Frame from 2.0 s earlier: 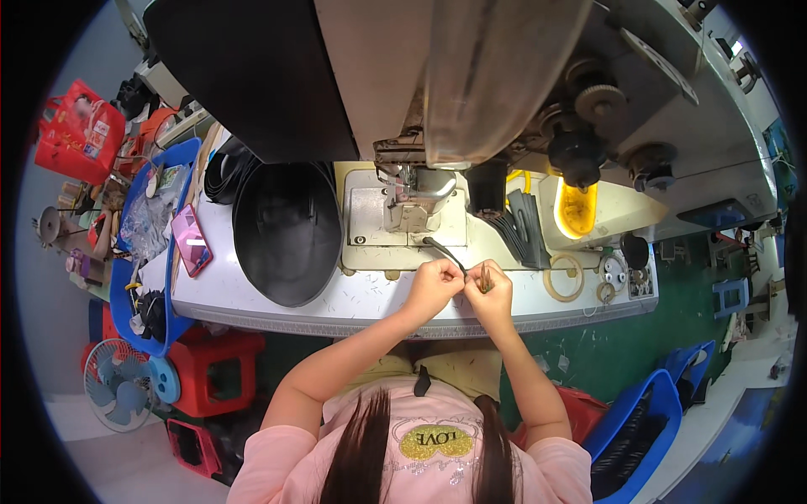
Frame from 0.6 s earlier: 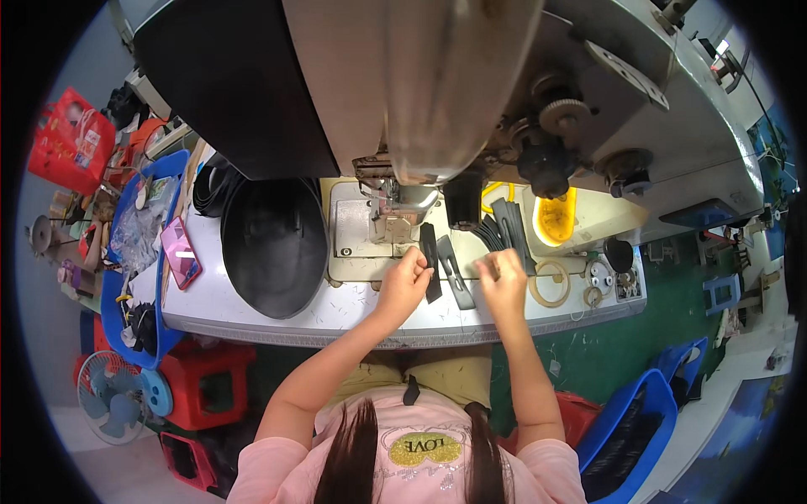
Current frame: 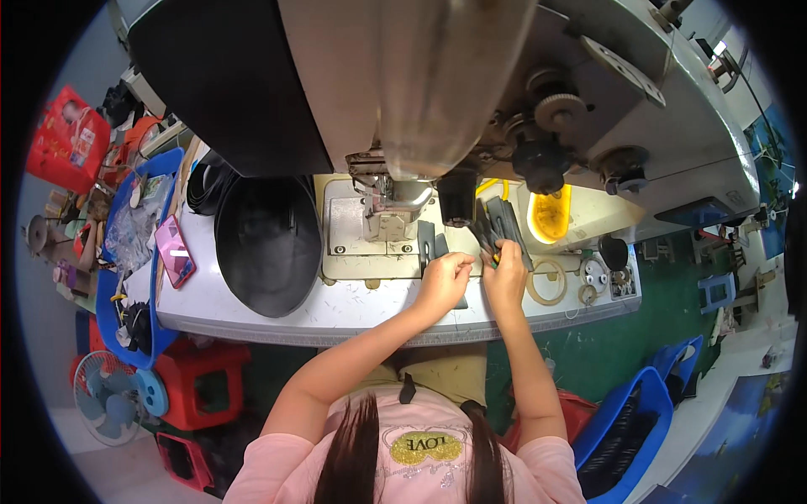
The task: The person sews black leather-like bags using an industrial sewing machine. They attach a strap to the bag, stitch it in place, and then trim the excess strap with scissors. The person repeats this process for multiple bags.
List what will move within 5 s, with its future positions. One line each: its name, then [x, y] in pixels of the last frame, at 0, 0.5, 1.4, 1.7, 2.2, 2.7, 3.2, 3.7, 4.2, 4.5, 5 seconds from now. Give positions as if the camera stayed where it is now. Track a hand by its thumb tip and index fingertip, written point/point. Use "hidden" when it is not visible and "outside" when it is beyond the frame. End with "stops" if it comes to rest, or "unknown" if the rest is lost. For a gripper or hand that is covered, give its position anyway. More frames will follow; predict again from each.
yellow thread snips: [496, 258] [502, 268] [499, 280] hidden hidden hidden [506, 278] [511, 278] [505, 279] [499, 281] [485, 286]
black leather strip: [490, 233] [490, 234] [474, 240] [430, 264] [406, 262] [422, 250] [423, 255] [423, 255] hidden hidden hidden
black leather strip: [490, 233] [490, 234] [474, 240] [484, 245] [479, 252] hidden hidden hidden hidden hidden hidden
black leather strip: hidden hidden hidden hidden hidden [480, 234] [477, 230] [472, 237] [464, 242] [459, 244] [444, 259]
black leather strip: hidden hidden hidden hidden hidden [480, 234] [477, 230] [472, 237] [464, 242] [459, 244] [444, 259]
left hand: [469, 267]/[471, 260] [478, 262]/[477, 254] [476, 272]/[473, 269] [419, 279]/[417, 278] [394, 285]/[391, 286] [431, 284]/[426, 279] [487, 259]/[485, 259] [481, 265]/[481, 266] [476, 271]/[475, 273] [472, 275]/[470, 277] [455, 283]/[446, 287]
right hand: [487, 254]/[498, 249] [487, 259]/[496, 255] [485, 270]/[490, 269] [501, 267]/[502, 271] [487, 270]/[487, 274] [490, 256]/[498, 250] [492, 267]/[497, 267] [491, 270]/[492, 265] [486, 272]/[488, 270] [478, 276]/[481, 275] [462, 284]/[461, 290]

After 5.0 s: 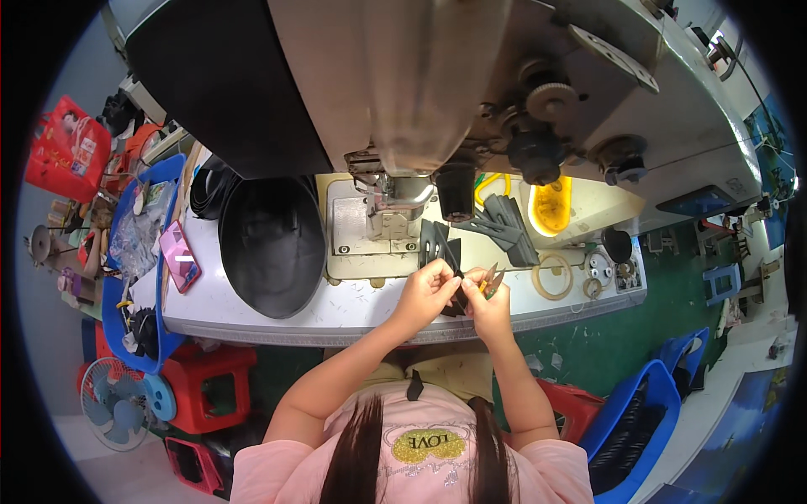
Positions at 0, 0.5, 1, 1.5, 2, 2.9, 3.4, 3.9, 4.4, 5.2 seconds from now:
yellow thread snips: [489, 282] [481, 276] [516, 251] [503, 285] [495, 287] [480, 295] [541, 291] hidden hidden [489, 287]
black leather strip: [448, 256] [426, 262] hidden hidden hidden hidden hidden hidden hidden hidden
black leather strip: hidden hidden [495, 228] [474, 246] [462, 252] [445, 264] [422, 272] [421, 257] hidden hidden
black leather strip: hidden hidden [494, 228] [474, 246] [462, 252] [445, 264] [501, 271] [450, 264] hidden hidden
black leather strip: hidden hidden hidden hidden hidden hidden hidden hidden [493, 230] [463, 257]
black leather strip: hidden hidden hidden hidden hidden hidden hidden hidden [493, 230] [463, 257]
left hand: [459, 280]/[451, 284] [425, 272]/[415, 279] [471, 273]/[470, 272] [475, 270]/[477, 271] [471, 276]/[471, 278] [452, 293]/[447, 297] [406, 277]/[399, 282] [420, 276]/[408, 276] [431, 274]/[429, 270] [463, 276]/[463, 277]
right hand: [466, 281]/[466, 286] [464, 274]/[468, 279] [508, 249]/[513, 246] [485, 275]/[487, 270] [479, 280]/[481, 278] [459, 294]/[463, 297] [516, 284]/[517, 293] [487, 259]/[495, 259] [499, 252]/[501, 252] [472, 280]/[473, 275]

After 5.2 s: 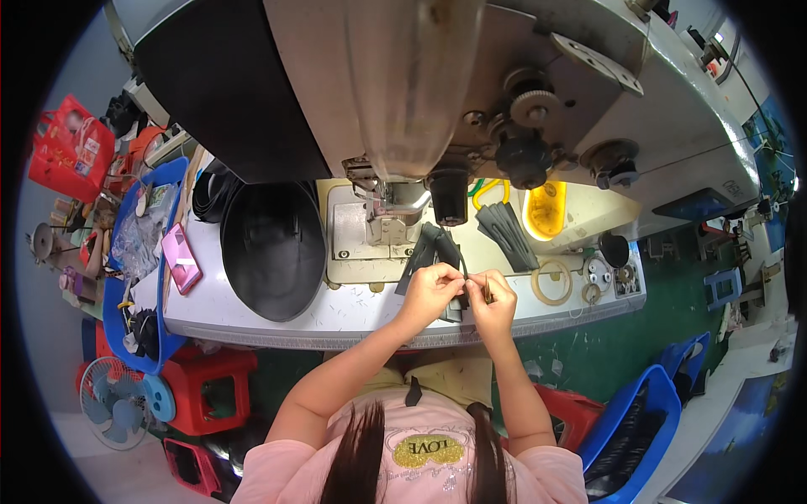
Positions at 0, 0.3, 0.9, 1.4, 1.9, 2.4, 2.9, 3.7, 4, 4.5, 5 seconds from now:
yellow thread snips: [488, 292] [479, 297] [500, 304] [503, 296] [505, 288] [507, 281] [510, 284] [489, 300] [487, 302] [538, 290] [522, 291]
black leather strip: [462, 262] [453, 261] [448, 286] [417, 260] hidden hidden hidden hidden hidden hidden hidden
black leather strip: [462, 262] [453, 261] [465, 291] [463, 266] hidden hidden hidden hidden hidden hidden hidden
black leather strip: hidden hidden hidden hidden [505, 232] [490, 239] [480, 244] [462, 255] [464, 260] [403, 262] [420, 257]
black leather strip: hidden hidden hidden hidden [505, 232] [490, 239] [480, 244] [462, 254] [464, 260] [511, 283] [464, 265]
left hand: [462, 281]/[462, 282] [462, 288]/[461, 289] [437, 286]/[432, 291] [412, 275]/[402, 277] [482, 288]/[480, 284] [490, 264]/[489, 265] [484, 269]/[484, 271] [466, 287]/[465, 289] [464, 291]/[459, 293] [399, 274]/[392, 283] [426, 278]/[421, 282]
right hand: [471, 285]/[472, 280] [468, 291]/[473, 286] [487, 292]/[487, 298] [492, 263]/[499, 263] [509, 260]/[522, 255] [495, 270]/[497, 269] [492, 275]/[494, 271] [475, 292]/[481, 288] [472, 293]/[476, 292] [511, 283]/[512, 289] [497, 278]/[510, 274]

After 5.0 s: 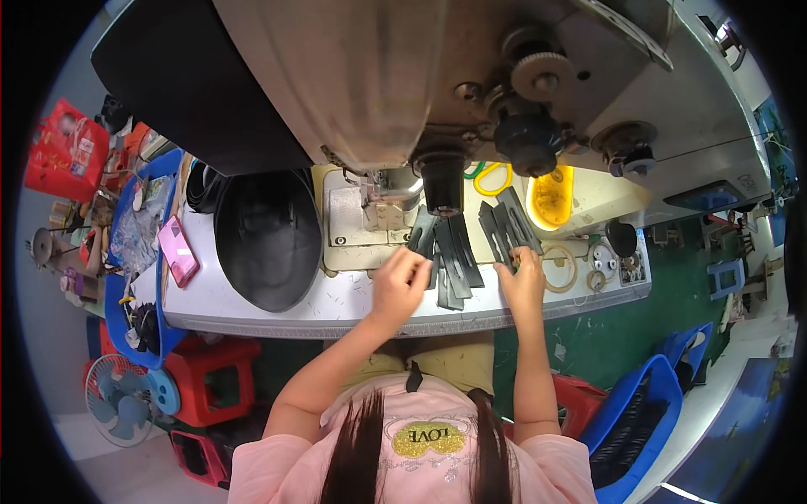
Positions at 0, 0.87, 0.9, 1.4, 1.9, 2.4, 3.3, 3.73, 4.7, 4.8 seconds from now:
yellow thread snips: [526, 278] [497, 280] [497, 280] [488, 288] [478, 295] [496, 256] [484, 269] [478, 277] [480, 289] [481, 290]
black leather strip: [496, 236] [466, 238] [467, 238] [464, 240] [460, 249] [424, 251] [420, 242] hidden hidden hidden
black leather strip: [496, 236] [466, 238] [467, 238] [464, 240] [460, 249] [463, 251] hidden hidden hidden hidden
black leather strip: hidden hidden hidden hidden hidden hidden [508, 235] [459, 237] [463, 244] [462, 244]
left hand: [426, 264]/[421, 268] [470, 266]/[471, 268] [470, 267]/[471, 269] [467, 277]/[461, 282] [458, 281]/[451, 284] [413, 252]/[409, 258] [415, 253]/[409, 246] [463, 266]/[463, 262] [460, 277]/[457, 281] [461, 278]/[456, 281]
right hand: [500, 264]/[513, 260] [481, 271]/[483, 266] [480, 272]/[482, 267] [471, 281]/[479, 277] [464, 287]/[467, 287] [481, 259]/[481, 261] [508, 257]/[518, 252] [470, 270]/[473, 261] [465, 281]/[472, 278] [464, 282]/[471, 279]

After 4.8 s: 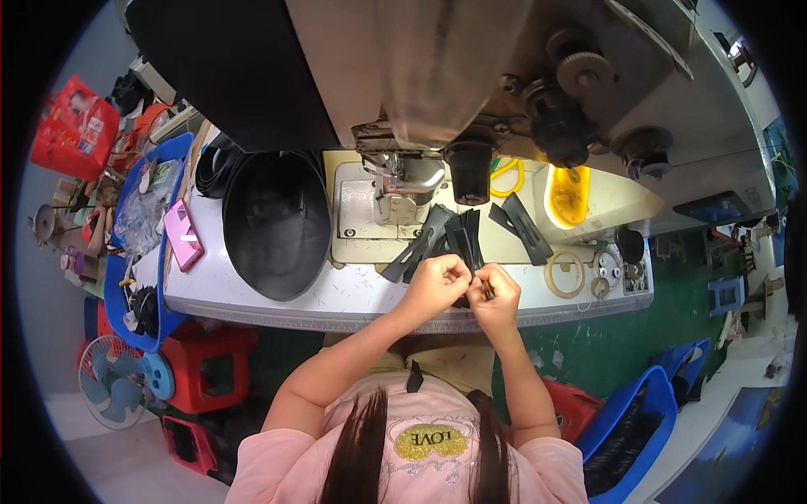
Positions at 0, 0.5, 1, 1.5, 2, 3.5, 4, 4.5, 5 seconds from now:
yellow thread snips: [487, 290] [467, 299] [468, 294] [474, 288] [540, 281] [496, 273] [494, 280] [503, 284] [505, 279]
black leather strip: [470, 243] [462, 252] [460, 253] [455, 251] [403, 247] hidden hidden hidden hidden
left hand: [467, 277]/[463, 280] [454, 288]/[450, 285] [454, 288]/[450, 285] [446, 287]/[445, 286] [396, 257]/[397, 253] [482, 264]/[483, 262] [471, 266]/[472, 266] [481, 268]/[475, 272] [481, 275]/[475, 277]
right hand: [471, 281]/[478, 279] [456, 291]/[465, 288] [460, 289]/[464, 286] [456, 288]/[461, 293] [517, 268]/[518, 277] [491, 265]/[494, 261] [480, 269]/[483, 265] [491, 275]/[492, 271] [487, 273]/[494, 277]

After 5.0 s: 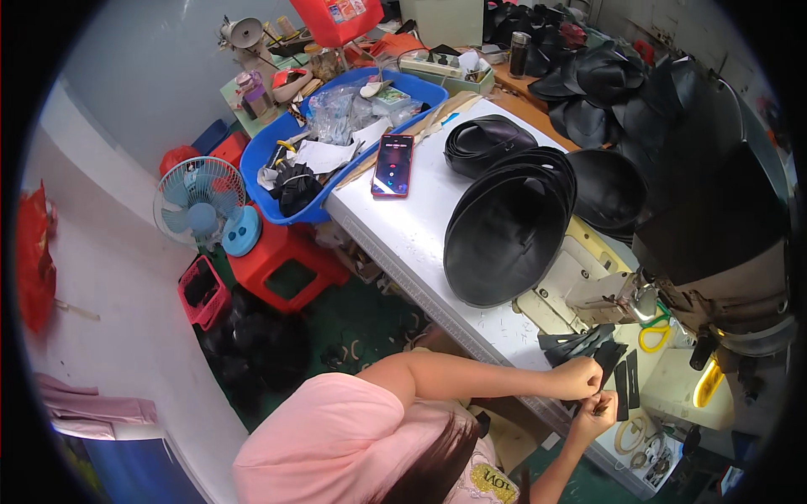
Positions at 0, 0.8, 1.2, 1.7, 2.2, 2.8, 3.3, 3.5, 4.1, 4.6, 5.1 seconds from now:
yellow thread snips: [600, 407] [596, 408] [603, 406] [655, 450] [602, 409] [613, 398] [621, 389] [623, 394] [624, 398] [615, 406] hidden
black leather strip: [609, 362] [609, 363] [611, 368] [654, 425] [605, 366] hidden hidden hidden hidden hidden hidden
left hand: [592, 392]/[587, 390] [589, 393]/[581, 387] [596, 395]/[584, 386] [595, 342]/[585, 340] [594, 381]/[584, 377] [578, 338]/[569, 334] [602, 395]/[598, 392] [612, 388]/[609, 386] [617, 379]/[615, 381] [613, 391]/[610, 388] [611, 396]/[606, 389]
right hand: [594, 393]/[595, 400] [589, 392]/[590, 399] [594, 392]/[592, 398] [649, 426]/[648, 425] [596, 396]/[594, 399] [612, 382]/[617, 384] [615, 387]/[624, 391] [619, 387]/[625, 392] [619, 386]/[620, 385] [614, 393]/[616, 396] [611, 396]/[613, 397]

